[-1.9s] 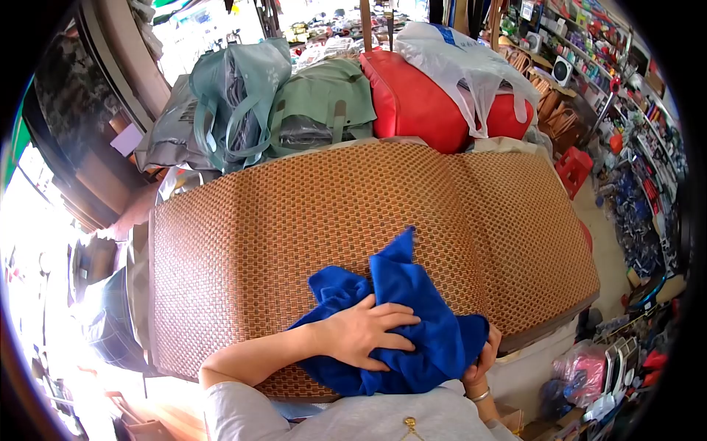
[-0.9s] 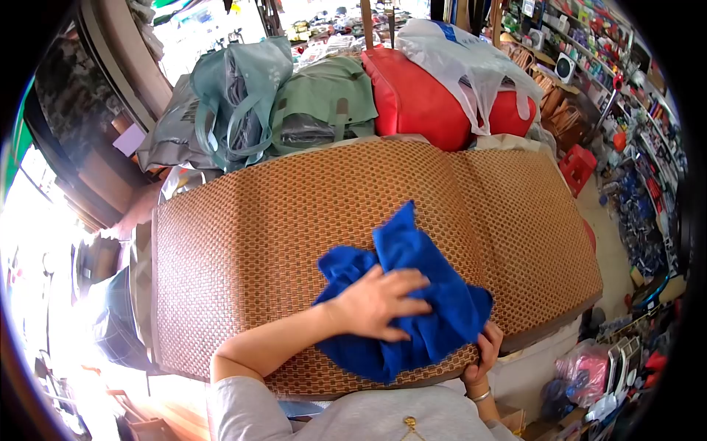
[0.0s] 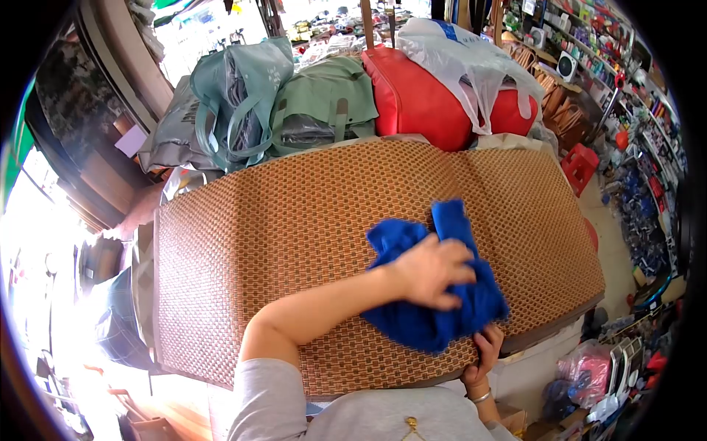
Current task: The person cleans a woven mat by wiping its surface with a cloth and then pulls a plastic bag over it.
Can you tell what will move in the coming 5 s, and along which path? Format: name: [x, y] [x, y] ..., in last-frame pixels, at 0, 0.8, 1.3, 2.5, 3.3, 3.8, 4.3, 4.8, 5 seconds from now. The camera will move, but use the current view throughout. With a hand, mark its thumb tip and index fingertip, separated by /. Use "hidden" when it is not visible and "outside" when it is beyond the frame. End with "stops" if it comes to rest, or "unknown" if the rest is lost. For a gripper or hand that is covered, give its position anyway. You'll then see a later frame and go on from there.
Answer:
blue cloth: [436, 280] [405, 301] [284, 210] [283, 312] [247, 260] [328, 236] [317, 238] [309, 231] [270, 225]
left hand: [452, 303]/[469, 277] [413, 336]/[434, 309] [305, 207]/[292, 185] [292, 339]/[287, 310] [261, 266]/[246, 242] [346, 246]/[343, 216] [342, 256]/[336, 224] [326, 237]/[318, 209] [294, 228]/[277, 205]

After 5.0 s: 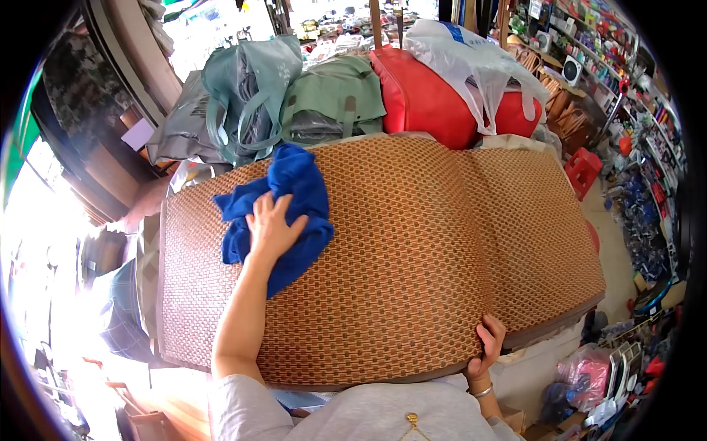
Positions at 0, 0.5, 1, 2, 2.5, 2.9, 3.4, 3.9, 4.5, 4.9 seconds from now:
blue cloth: [279, 216] [423, 291] [357, 199] [346, 194] [421, 268] [326, 203] [412, 287] [328, 211] [423, 257] [339, 203]
left hand: [303, 220]/[287, 197] [429, 325]/[450, 295] [383, 207]/[373, 179] [371, 200]/[361, 173] [435, 295]/[450, 265] [346, 207]/[339, 179] [422, 316]/[440, 285] [349, 213]/[341, 188] [438, 278]/[449, 250] [361, 204]/[353, 181]

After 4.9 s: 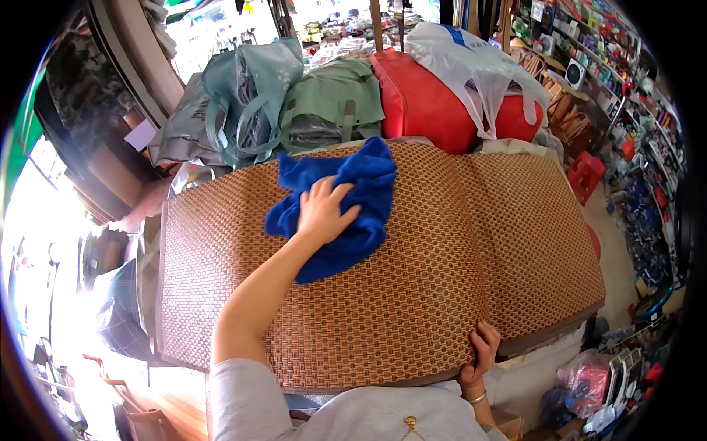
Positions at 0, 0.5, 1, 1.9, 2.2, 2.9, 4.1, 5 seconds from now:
blue cloth: [335, 208] [392, 303] [326, 211] [345, 203] [303, 248] [413, 195] [255, 324] [237, 309]
left hand: [356, 210]/[349, 186] [399, 334]/[419, 304] [344, 213]/[338, 188] [367, 203]/[360, 179] [321, 259]/[315, 229] [442, 199]/[438, 178] [267, 342]/[256, 313] [249, 331]/[239, 304]

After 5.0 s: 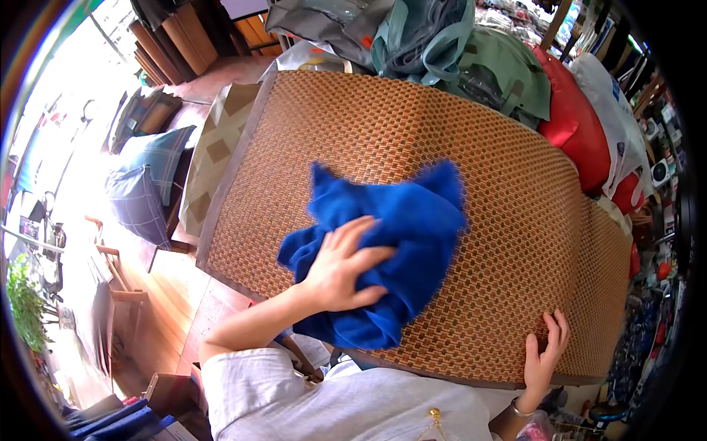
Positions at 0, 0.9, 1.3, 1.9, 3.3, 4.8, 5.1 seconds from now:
blue cloth: [376, 256] [255, 196] [390, 281] [274, 162] [266, 164] [269, 192] [370, 269]
left hand: [379, 288]/[387, 252] [268, 193]/[251, 171] [385, 317]/[405, 283] [290, 154]/[272, 136] [282, 154]/[264, 138] [283, 187]/[266, 167] [369, 297]/[365, 264]
right hand: [533, 336]/[545, 317] [542, 336]/[549, 321] [546, 338]/[551, 321] [549, 341]/[554, 326] [554, 342]/[557, 331] stops

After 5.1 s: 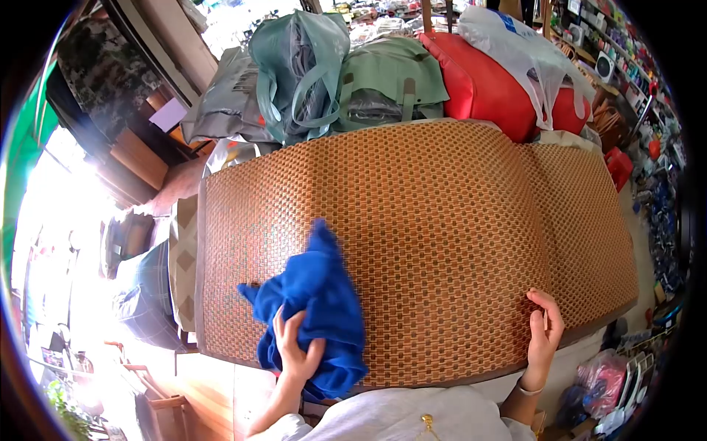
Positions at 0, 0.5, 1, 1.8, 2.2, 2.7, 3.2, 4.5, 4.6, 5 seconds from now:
blue cloth: [310, 315] [340, 204] [323, 206] [377, 169] [455, 307] [393, 185] [472, 259] [393, 191] [443, 239] [431, 210]
left hand: [320, 338]/[305, 313] [357, 202]/[351, 178] [343, 213]/[329, 185] [401, 165]/[387, 137] [457, 353]/[489, 325] [414, 195]/[407, 163] [469, 282]/[491, 253] [422, 210]/[419, 175] [456, 276]/[474, 240] [447, 229]/[453, 197]
right hand: [533, 312]/[531, 297] [536, 312]/[534, 298] [537, 312]/[535, 299] [540, 312]/[536, 300] [546, 312]/[542, 302] [540, 309]/[538, 298] [550, 309]/[547, 298] [559, 309]/[554, 300] stops

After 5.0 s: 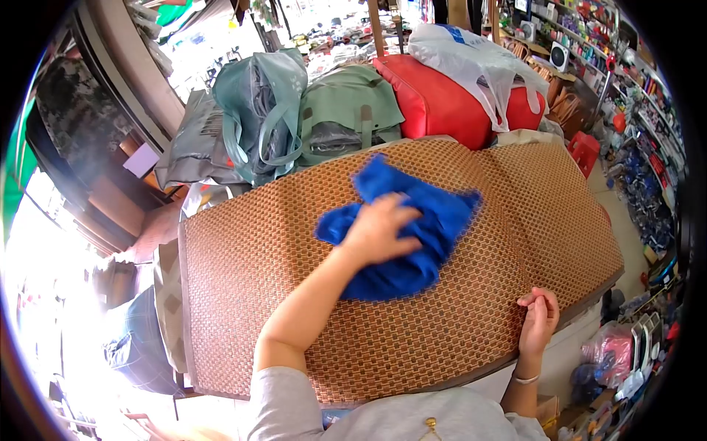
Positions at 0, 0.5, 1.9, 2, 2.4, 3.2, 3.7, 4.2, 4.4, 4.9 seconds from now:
blue cloth: [395, 229] [387, 238] [341, 240] [313, 219] [387, 300] [315, 258] [310, 282] [299, 264] [364, 326] [327, 201]
left hand: [413, 245]/[414, 213] [414, 262]/[415, 225] [362, 251]/[356, 219] [336, 219]/[321, 193] [400, 335]/[414, 296] [334, 274]/[325, 239] [315, 292]/[310, 262] [316, 274]/[301, 243] [370, 368]/[381, 333] [351, 198]/[332, 171]

